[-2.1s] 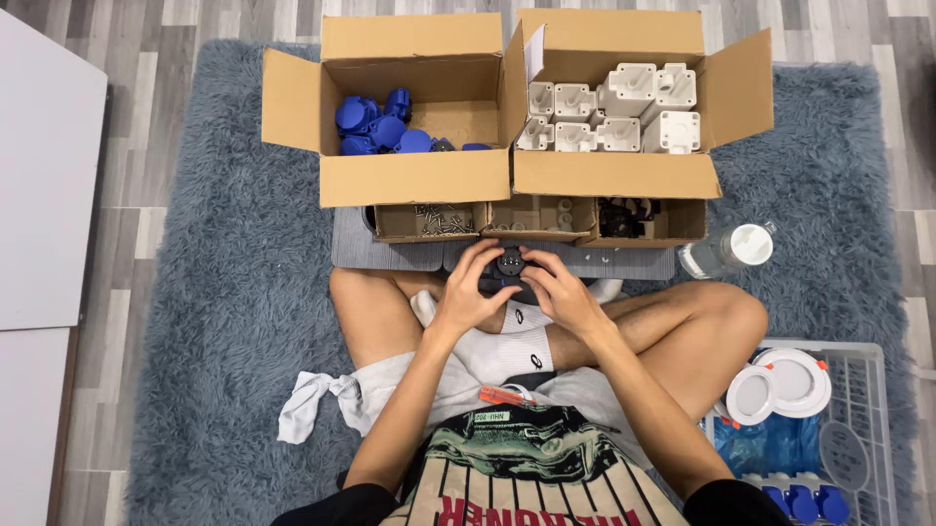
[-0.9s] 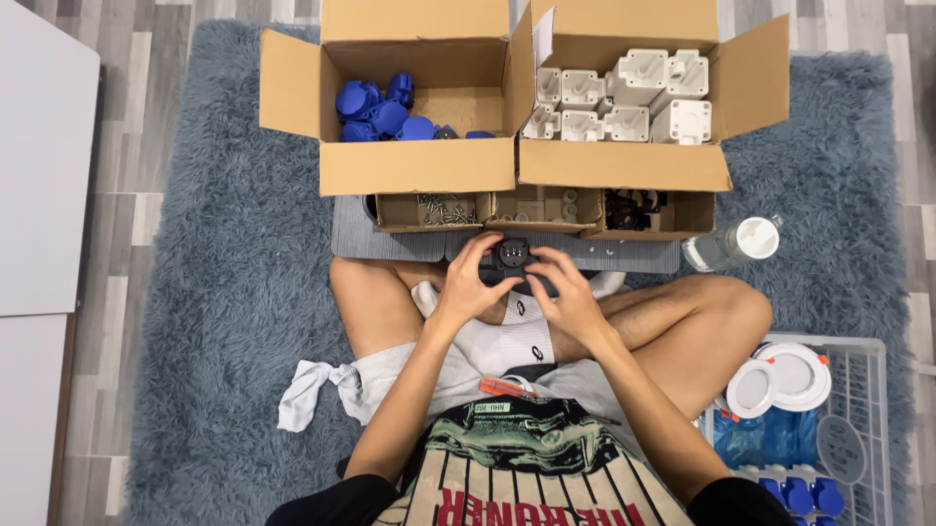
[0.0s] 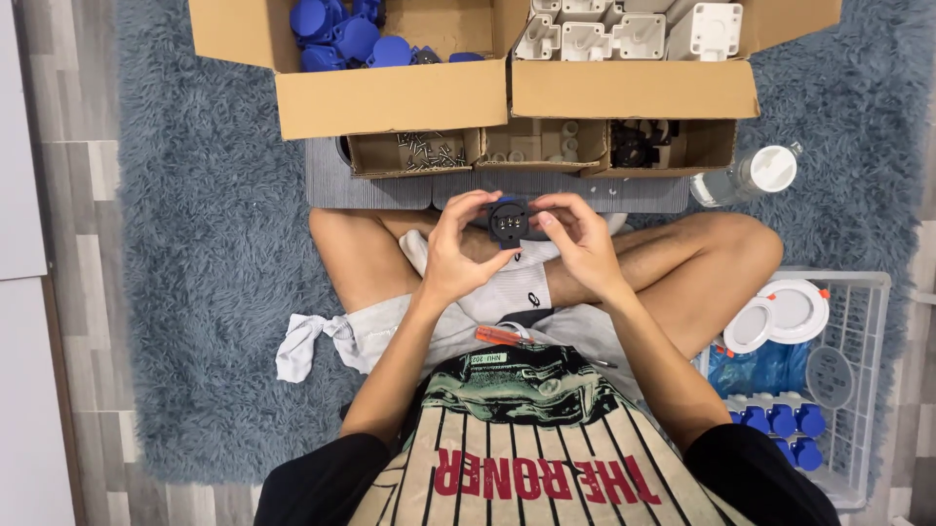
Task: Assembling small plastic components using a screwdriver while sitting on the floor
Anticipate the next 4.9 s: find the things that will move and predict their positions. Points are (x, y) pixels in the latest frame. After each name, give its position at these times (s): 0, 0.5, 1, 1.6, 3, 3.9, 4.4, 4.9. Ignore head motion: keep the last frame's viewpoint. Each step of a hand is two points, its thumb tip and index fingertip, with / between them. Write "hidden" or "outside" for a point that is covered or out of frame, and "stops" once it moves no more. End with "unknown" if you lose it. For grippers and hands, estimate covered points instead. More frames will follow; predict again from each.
blue socket cover with black insert: (507, 221) (495, 227) (482, 235) (476, 233) (532, 265) (512, 281) stops
white square socket housing: outside outside outside (676, 22) (552, 274) (518, 255) stops
left hand: (520, 246)/(488, 196) (512, 259)/(471, 199) (493, 269)/(458, 214) (492, 264)/(465, 207) (551, 303)/(535, 241) (518, 281)/(517, 236) stops
right hand: (543, 217)/(536, 204) (655, 67)/(660, 50) outside (715, 33)/(695, 11) (512, 284)/(537, 225) (596, 425)/(576, 404) (604, 453)/(594, 428) (613, 452)/(586, 437)

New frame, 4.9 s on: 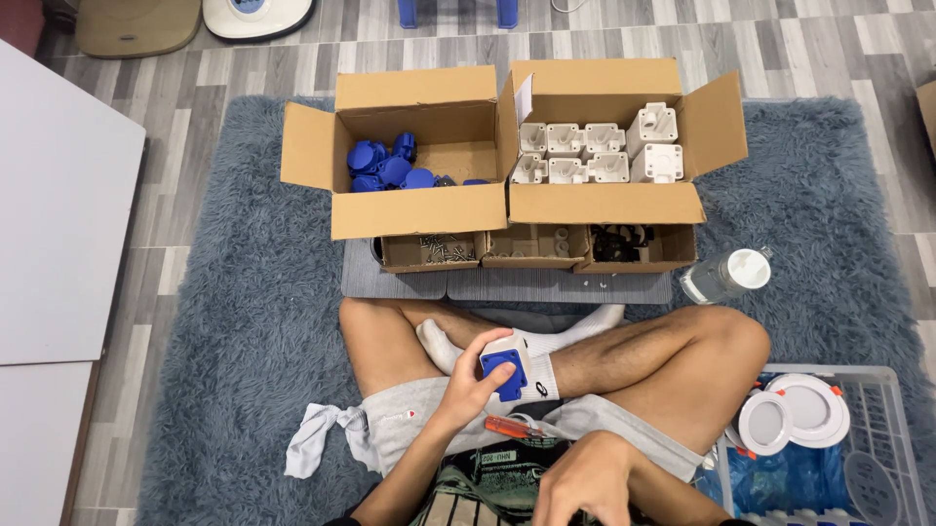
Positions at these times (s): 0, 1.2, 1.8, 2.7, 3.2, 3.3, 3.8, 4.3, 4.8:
blue socket cover with black insert: (503, 373) (500, 362) (487, 356) (472, 363) stops
white square socket housing: (507, 346) (505, 337) (493, 333) (483, 344) stops
left hand: (509, 371)/(510, 335) (506, 360)/(500, 323) (497, 359)/(488, 322) (478, 348)/(477, 326) (479, 352)/(479, 329) (480, 353)/(484, 330) (479, 350)/(486, 330) (480, 349)/(485, 329) (481, 342)/(485, 325)
right hand: outside outside (541, 500)/(526, 493) (502, 226)/(522, 225) (508, 219)/(543, 227) (510, 224)/(538, 227) (511, 239)/(526, 215) (521, 232)/(525, 224) (534, 337)/(534, 325)

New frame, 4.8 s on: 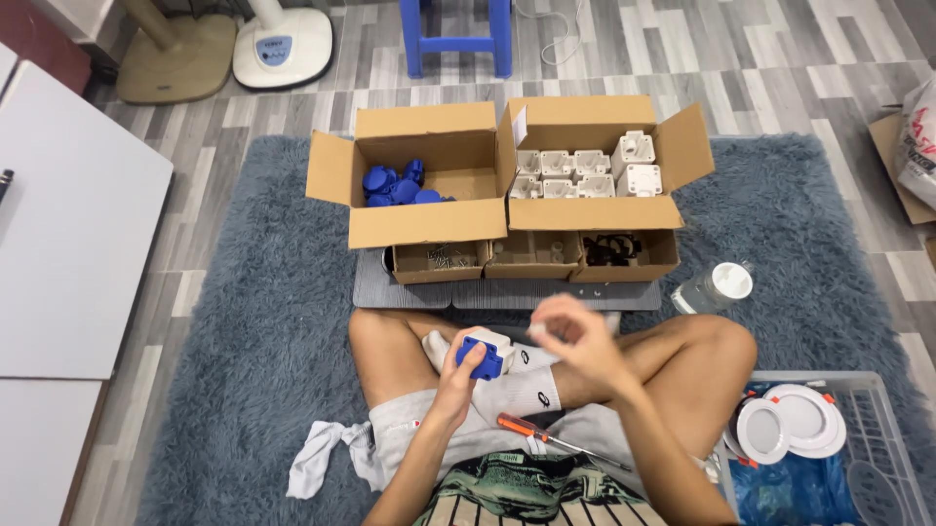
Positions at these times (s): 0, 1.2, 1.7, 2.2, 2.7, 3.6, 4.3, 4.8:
blue socket cover with black insert: (478, 359) (490, 364) (511, 373) (538, 391) (500, 335) (509, 311) (514, 310) (515, 316)
white square socket housing: (491, 343) (500, 347) (510, 348) (534, 368) (519, 334) (502, 330) (510, 331) (515, 337)
small white threaded cap: (537, 330) (522, 366) (536, 359) (534, 347) (531, 334) hidden hidden hidden
orange-handled screwdriver: (540, 434) (540, 434) (540, 434) (540, 434) (540, 434) (532, 441) (530, 427) (551, 403)
left hand: (484, 342)/(487, 329) (499, 353)/(494, 333) (533, 376)/(509, 333) (555, 401)/(536, 345) (520, 343)/(510, 315) (524, 328)/(498, 301) (517, 338)/(503, 299) (521, 440)/(527, 427)
right hand: (534, 337)/(534, 324) (523, 373)/(522, 362) (538, 358)/(534, 355) (558, 344)/(542, 365) (560, 346)/(551, 360) (546, 454)/(544, 439) (529, 446)/(524, 428) (544, 421)/(553, 414)

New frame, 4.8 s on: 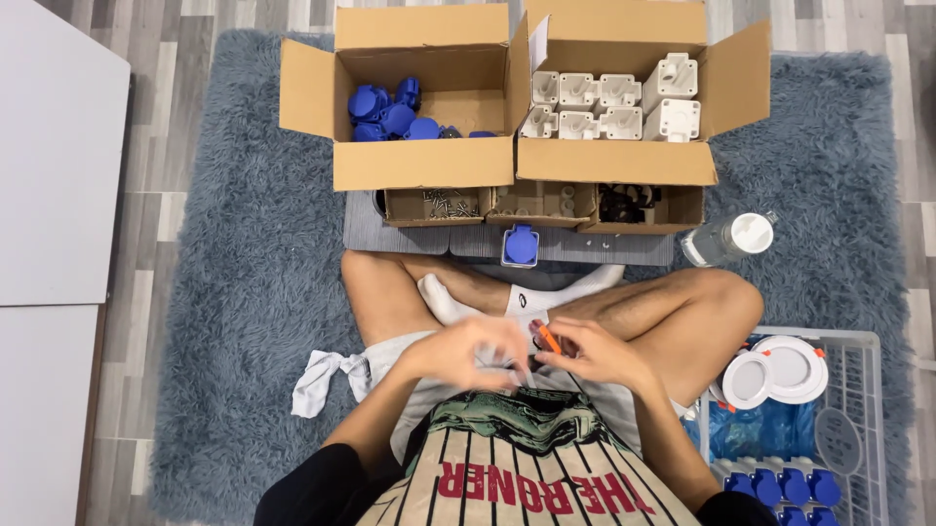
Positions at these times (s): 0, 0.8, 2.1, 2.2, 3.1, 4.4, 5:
orange-handled screwdriver: (550, 343) (551, 331) (504, 209) (502, 209) (596, 253) (639, 248) (622, 211)
small metal screw: hidden hidden hidden hidden (462, 254) (511, 274) (520, 247)
left hand: (517, 384)/(523, 372) (486, 455)/(493, 451) (482, 289)/(476, 286) (484, 289)/(478, 286) (467, 269)/(464, 234) (525, 294)/(519, 251) (533, 276)/(513, 235)
right hand: (541, 357)/(551, 350) (543, 343)/(544, 325) (499, 221)/(507, 208) (492, 221)/(506, 211) (641, 257)/(667, 238) (678, 250)/(724, 211) (644, 219)/(695, 174)

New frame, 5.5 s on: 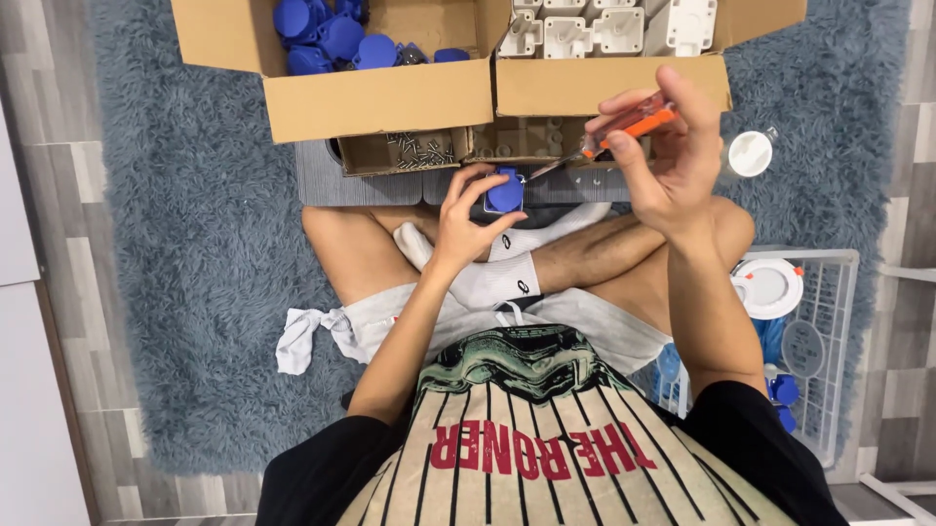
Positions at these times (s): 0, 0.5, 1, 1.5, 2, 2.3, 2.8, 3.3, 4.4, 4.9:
orange-handled screwdriver: (597, 143) (568, 154) (552, 158) (556, 168) (554, 149) (555, 161) (549, 159) (543, 165) (539, 174) (548, 164)
right hand: (611, 137)/(662, 77) (566, 152)/(588, 89) (531, 157)/(539, 101) (560, 176)/(530, 126) (520, 154)/(537, 90) (582, 172)/(536, 116) (512, 163)/(526, 108) (520, 155)/(514, 109) (552, 182)/(515, 134) (516, 157)/(546, 105)

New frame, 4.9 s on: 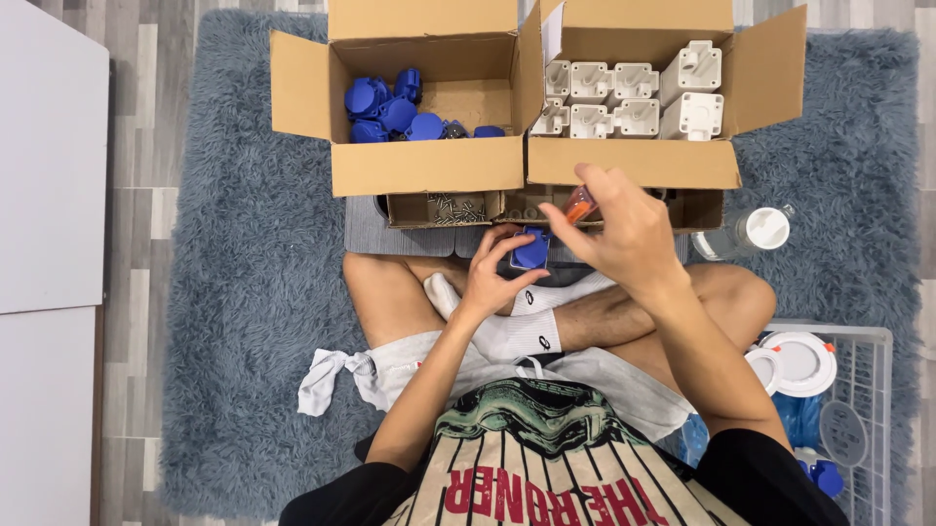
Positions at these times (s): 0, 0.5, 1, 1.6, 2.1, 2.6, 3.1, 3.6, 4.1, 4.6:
orange-handled screwdriver: (575, 212) (576, 218) (563, 204) (525, 206) (581, 204) (607, 227) (625, 234) (625, 237) (646, 243) (676, 236)
small metal screw: hidden hidden hidden hidden (476, 193) (476, 223) (483, 235) (483, 237) (493, 255) (554, 254)
left hand: (546, 272)/(533, 236) (547, 273)/(533, 237) (534, 273)/(532, 237) (530, 263)/(507, 248) (500, 241)/(476, 222) (475, 223)/(476, 210) (472, 235)/(470, 227) (474, 238)/(475, 230) (494, 256)/(493, 250) (550, 291)/(542, 250)
right hand: (546, 205)/(575, 162) (551, 211)/(577, 175) (584, 203)/(631, 161) (515, 212)/(531, 192) (600, 211)/(638, 186) (646, 228)/(688, 208) (687, 229)/(718, 213) (680, 236)/(715, 220) (701, 241)/(742, 223) (715, 234)/(794, 200)

